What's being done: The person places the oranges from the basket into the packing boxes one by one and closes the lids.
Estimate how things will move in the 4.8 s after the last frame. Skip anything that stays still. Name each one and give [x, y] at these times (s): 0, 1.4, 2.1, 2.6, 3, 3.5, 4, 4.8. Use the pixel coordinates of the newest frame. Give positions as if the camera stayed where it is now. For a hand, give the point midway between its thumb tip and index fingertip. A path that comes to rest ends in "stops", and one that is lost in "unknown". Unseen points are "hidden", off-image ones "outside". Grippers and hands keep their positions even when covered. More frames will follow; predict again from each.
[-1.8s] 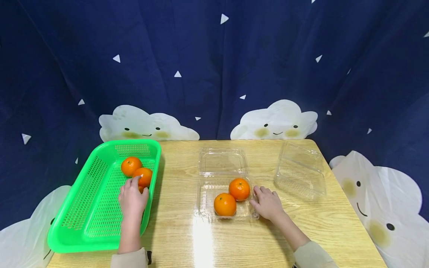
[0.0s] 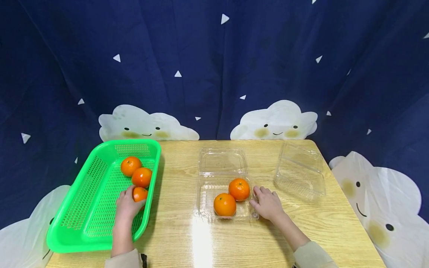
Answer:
orange: [138, 197] [133, 191] [133, 182] [142, 178] [151, 176] [168, 176] [184, 177] [200, 181]
left hand: [141, 193] [135, 189] [135, 180] [144, 176] [153, 174] [170, 174] [187, 177] [204, 181]

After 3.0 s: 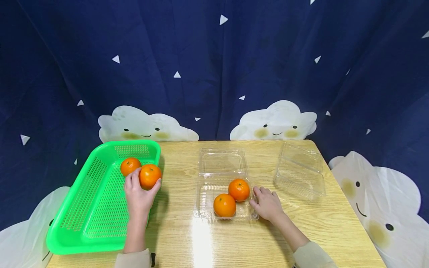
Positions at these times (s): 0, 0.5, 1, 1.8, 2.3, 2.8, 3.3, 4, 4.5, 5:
orange: [150, 177] [167, 177] [183, 178] [200, 182] [206, 184] [209, 185] [211, 186] stops
left hand: [153, 175] [170, 175] [186, 177] [204, 181] [210, 183] [213, 183] [216, 184] stops

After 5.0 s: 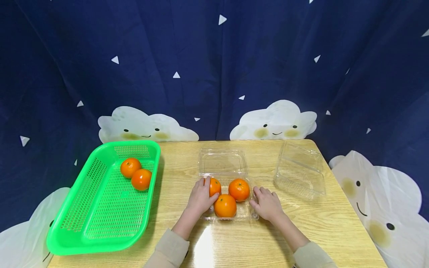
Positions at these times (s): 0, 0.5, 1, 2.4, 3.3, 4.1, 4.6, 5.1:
left hand: [216, 185] [215, 184] [209, 175] [202, 165] [203, 163] [205, 153] [205, 147] [206, 141]

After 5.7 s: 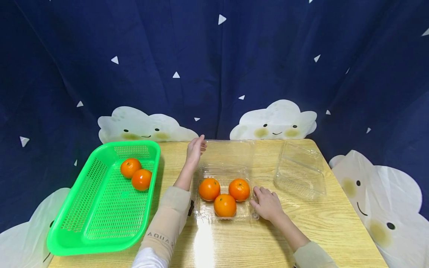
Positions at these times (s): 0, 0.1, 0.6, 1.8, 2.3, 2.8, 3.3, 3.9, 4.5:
clear plastic clamshell box: [225, 182] [225, 182] [225, 184] [224, 190] [223, 191] [224, 192] [224, 193] stops
left hand: [206, 140] [206, 141] [207, 144] [206, 158] [206, 160] [207, 161] [209, 166] [209, 172] [210, 178]
right hand: [254, 198] [254, 198] [254, 198] [254, 196] [260, 171] [258, 165] [255, 166] [254, 170] [253, 175]

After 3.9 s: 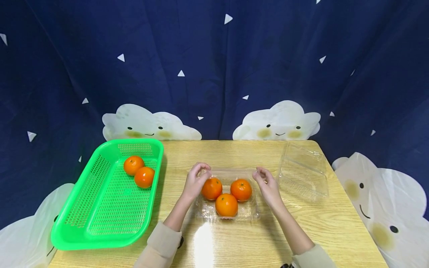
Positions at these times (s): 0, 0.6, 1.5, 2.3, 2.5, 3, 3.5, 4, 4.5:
left hand: [213, 171] [213, 177] [214, 188] [215, 198] [215, 199] [215, 204] [215, 206] [207, 205] [199, 201]
right hand: [257, 170] [256, 175] [256, 185] [256, 193] [256, 195] [254, 200] [254, 202] [257, 203] [259, 203]

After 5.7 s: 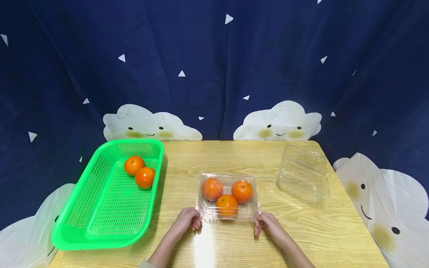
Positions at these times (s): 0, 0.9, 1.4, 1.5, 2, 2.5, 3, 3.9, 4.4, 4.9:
orange: [212, 189] [212, 189] [212, 189] [212, 189] [212, 189] [212, 189] [212, 189] [212, 188] [212, 183] [211, 177]
clear plastic clamshell box: [228, 197] [228, 197] [228, 197] [227, 197] [228, 197] [227, 197] [227, 196] [227, 195] [227, 191] [226, 185]
left hand: [202, 217] [202, 218] [200, 218] [199, 216] [198, 212] [205, 205] [210, 204] [211, 204] [211, 199] [211, 192]
right hand: [258, 221] [259, 220] [259, 220] [259, 220] [261, 209] [258, 204] [252, 205] [246, 205] [246, 200] [244, 193]

